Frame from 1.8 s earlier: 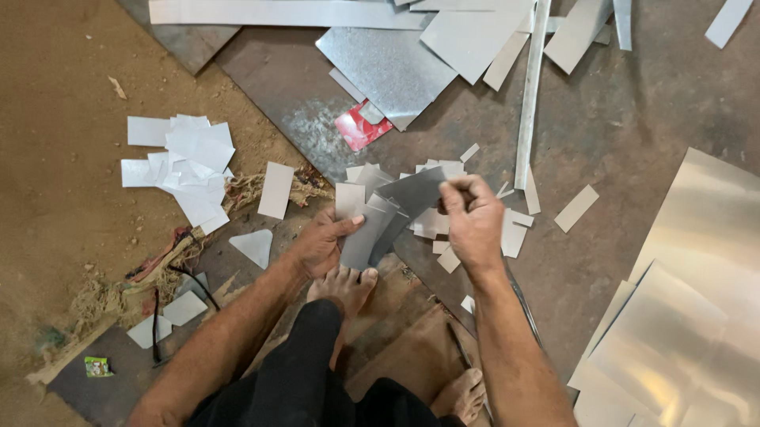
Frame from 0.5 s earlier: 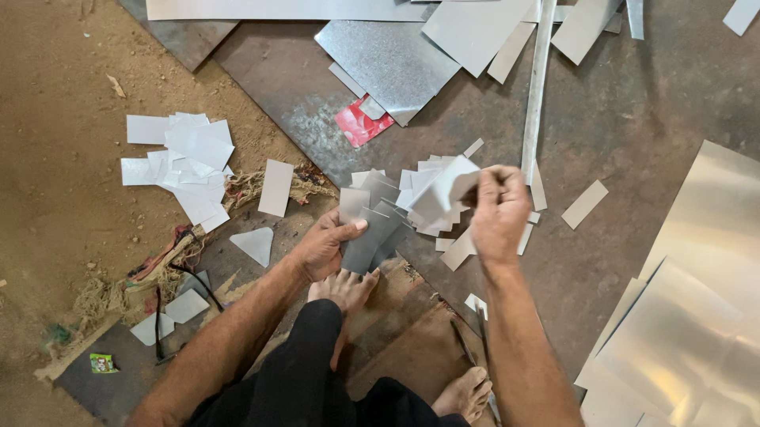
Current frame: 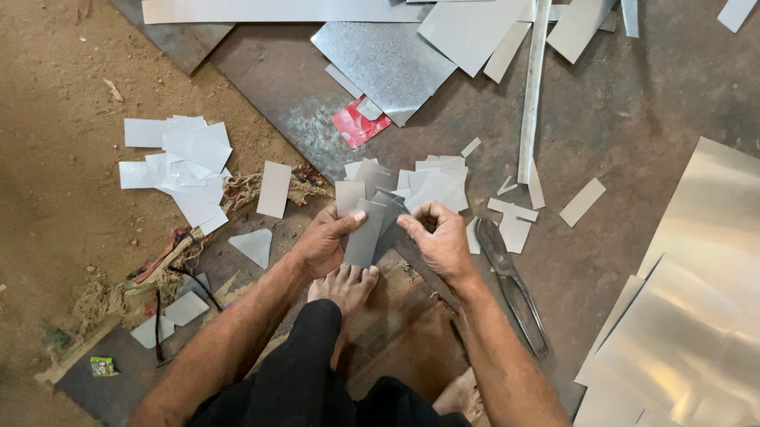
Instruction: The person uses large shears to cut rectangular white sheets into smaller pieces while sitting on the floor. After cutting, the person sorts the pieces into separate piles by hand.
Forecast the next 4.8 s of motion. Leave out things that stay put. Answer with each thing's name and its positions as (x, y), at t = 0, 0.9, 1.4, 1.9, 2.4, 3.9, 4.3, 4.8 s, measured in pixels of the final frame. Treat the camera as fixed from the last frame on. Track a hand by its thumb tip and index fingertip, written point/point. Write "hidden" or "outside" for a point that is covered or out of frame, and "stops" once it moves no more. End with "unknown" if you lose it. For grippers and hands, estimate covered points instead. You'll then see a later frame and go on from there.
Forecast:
bunch of cut metal pieces: (366, 217) (361, 210) (359, 210) (362, 212) (360, 212) (375, 212) (370, 211) (385, 223)
left hand: (361, 216)/(367, 206) (355, 211)/(360, 197) (355, 213)/(363, 203) (356, 213)/(364, 203) (356, 213)/(362, 201) (363, 203)/(375, 197) (363, 208)/(374, 203) (380, 218)/(391, 210)
right hand: (400, 220)/(408, 222) (454, 200)/(444, 191) (448, 182)/(452, 168) (423, 211)/(421, 215) (472, 192)/(481, 181) (450, 202)/(464, 187) (440, 198)/(442, 197) (404, 203)/(415, 205)

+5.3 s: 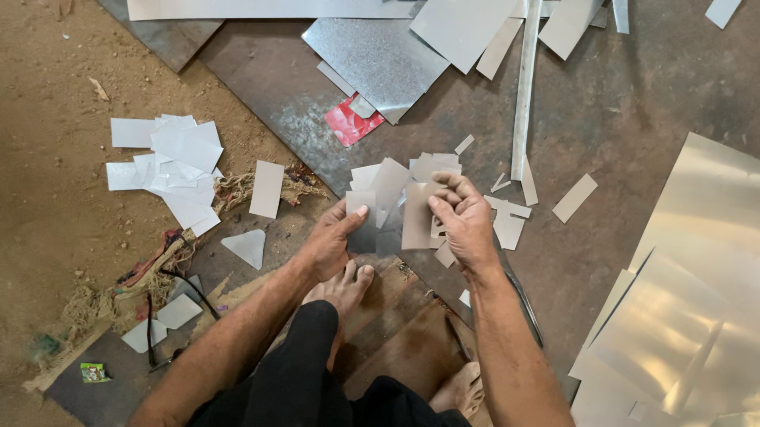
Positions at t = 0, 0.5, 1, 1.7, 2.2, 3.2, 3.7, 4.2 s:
bunch of cut metal pieces: (373, 213) (382, 225) (377, 214) (374, 222) (384, 240) (384, 229) (370, 222) (376, 236)
left hand: (363, 211)/(374, 199) (374, 219)/(385, 211) (368, 214)/(378, 204) (373, 224)/(379, 206) (382, 235)/(391, 217) (375, 224)/(386, 210) (364, 224)/(368, 205) (372, 230)/(378, 216)
right hand: (432, 201)/(435, 179) (414, 199)/(408, 193) (446, 197)/(457, 172) (452, 190)/(466, 171) (446, 185)/(445, 178) (402, 221)/(399, 212) (442, 198)/(438, 198) (450, 185)/(445, 185)

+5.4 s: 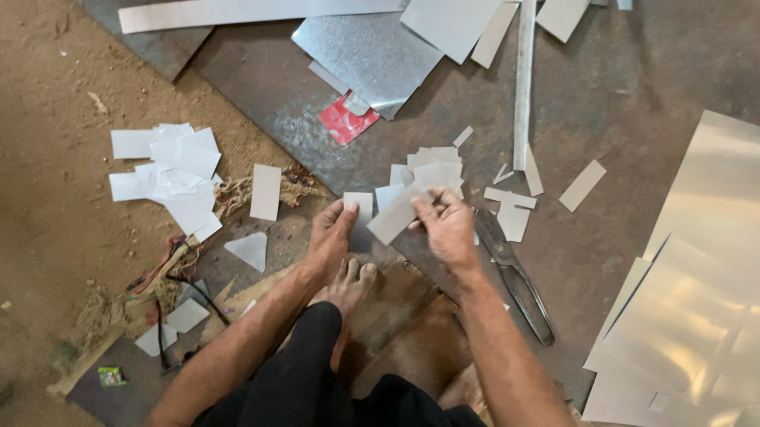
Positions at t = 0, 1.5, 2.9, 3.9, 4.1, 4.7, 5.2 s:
bunch of white metal rectangles: (184, 160) (189, 168) (313, 222) (360, 210) (360, 211) (355, 218) (358, 220)
left hand: (355, 207)/(367, 207) (199, 182)/(207, 115) (309, 228)/(322, 224) (366, 226)/(365, 204) (368, 230)/(364, 206) (367, 226)/(364, 207) (352, 212)/(365, 213)
right hand: (412, 202)/(414, 194) (441, 198)/(458, 173) (322, 264)/(346, 216) (395, 217)/(394, 214) (416, 205)/(415, 205) (446, 181)/(441, 182) (420, 197)/(421, 192)

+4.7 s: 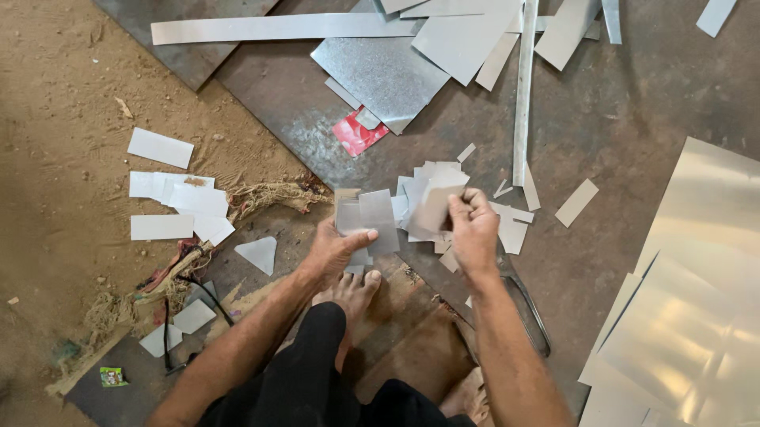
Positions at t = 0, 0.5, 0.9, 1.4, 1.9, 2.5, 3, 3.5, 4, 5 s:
bunch of white metal rectangles: (366, 225) (368, 228) (372, 227) (381, 230) (370, 225) (375, 230) (373, 232) (372, 234) hidden hidden
bunch of white metal rectangles: (186, 206) (186, 206) (186, 206) (186, 206) (186, 206) (186, 206) (186, 206) (186, 206) (186, 206) (152, 151)
left hand: (375, 235)/(371, 216) (360, 221)/(372, 222) (374, 229)/(375, 213) (384, 238)/(385, 219) (377, 233)/(377, 219) (379, 228)/(387, 227) (377, 223)/(388, 228) (377, 238)/(381, 229) (303, 203)/(298, 175) (169, 153)/(153, 133)
right hand: (451, 194)/(446, 195) (426, 208)/(426, 204) (395, 238)/(401, 238) (402, 223)/(408, 206) (434, 201)/(442, 198) (417, 220)/(424, 210) (420, 217)/(427, 207) (440, 201)/(454, 188) (441, 203)/(453, 187) (440, 223)/(442, 213)

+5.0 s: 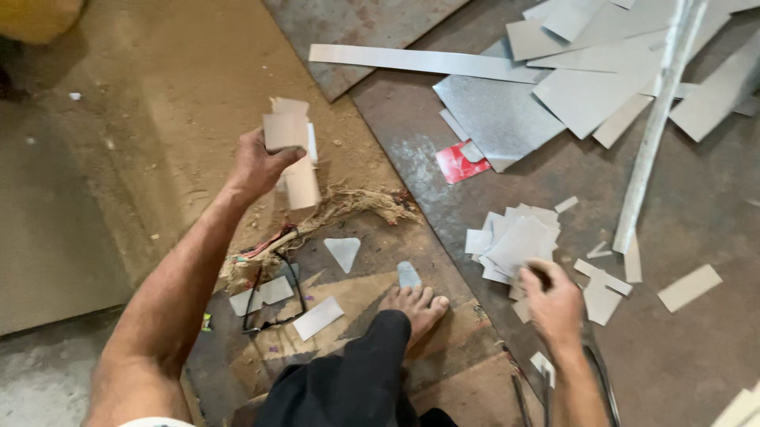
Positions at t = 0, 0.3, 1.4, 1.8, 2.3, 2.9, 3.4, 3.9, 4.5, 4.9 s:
bunch of white metal rectangles: (291, 148) (412, 231) (444, 257) (442, 242) (447, 238) (453, 246) (446, 248) (426, 234) (463, 254) (471, 260)
left hand: (302, 152)/(295, 134) (414, 225)/(414, 208) (450, 249)/(455, 236) (442, 228)/(452, 225) (445, 233)/(446, 221) (450, 241)/(453, 228) (447, 240)/(450, 228) (422, 225)/(422, 218) (452, 236)/(453, 240) (464, 241)/(463, 236)
right hand: (526, 271)/(530, 262) (457, 256)/(453, 245) (518, 262)/(519, 256) (496, 266)/(508, 263) (504, 274)/(510, 267) (480, 273)/(479, 265) (530, 269)/(532, 265) (465, 246)/(471, 224) (482, 247)/(478, 248) (474, 259)/(481, 247)

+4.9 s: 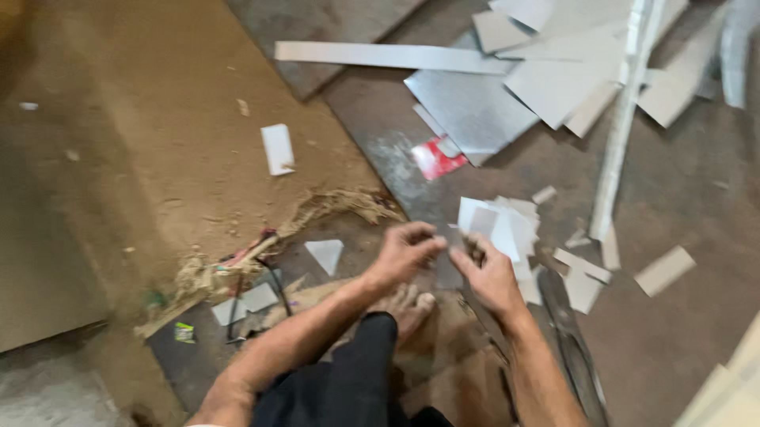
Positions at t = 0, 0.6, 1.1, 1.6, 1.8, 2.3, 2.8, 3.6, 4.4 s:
large stack of cut metal pieces: (499, 229) (494, 240) (490, 239) (483, 236) (481, 234) (467, 227) (374, 225) (351, 203) (364, 206)
white metal rectangle: (278, 149) (278, 149) (463, 238) hidden hidden hidden hidden hidden hidden
small stack of metal strips: hidden hidden hidden hidden hidden (474, 186) (470, 197) (437, 193) (372, 207)
left hand: (444, 237)/(442, 232) (284, 158)/(272, 152) (456, 236)/(452, 224) (457, 238)/(452, 223) (455, 238)/(450, 217) (449, 232)/(438, 204) (366, 222)/(369, 211) (346, 202)/(355, 189) (330, 187)/(365, 185)
right hand: (455, 254)/(461, 242) (497, 250)/(550, 227) (484, 244)/(531, 233) (477, 235)/(502, 225) (472, 231)/(513, 221) (461, 230)/(477, 206) (438, 206)/(471, 198) (435, 210)/(454, 186) (394, 205)/(414, 183)

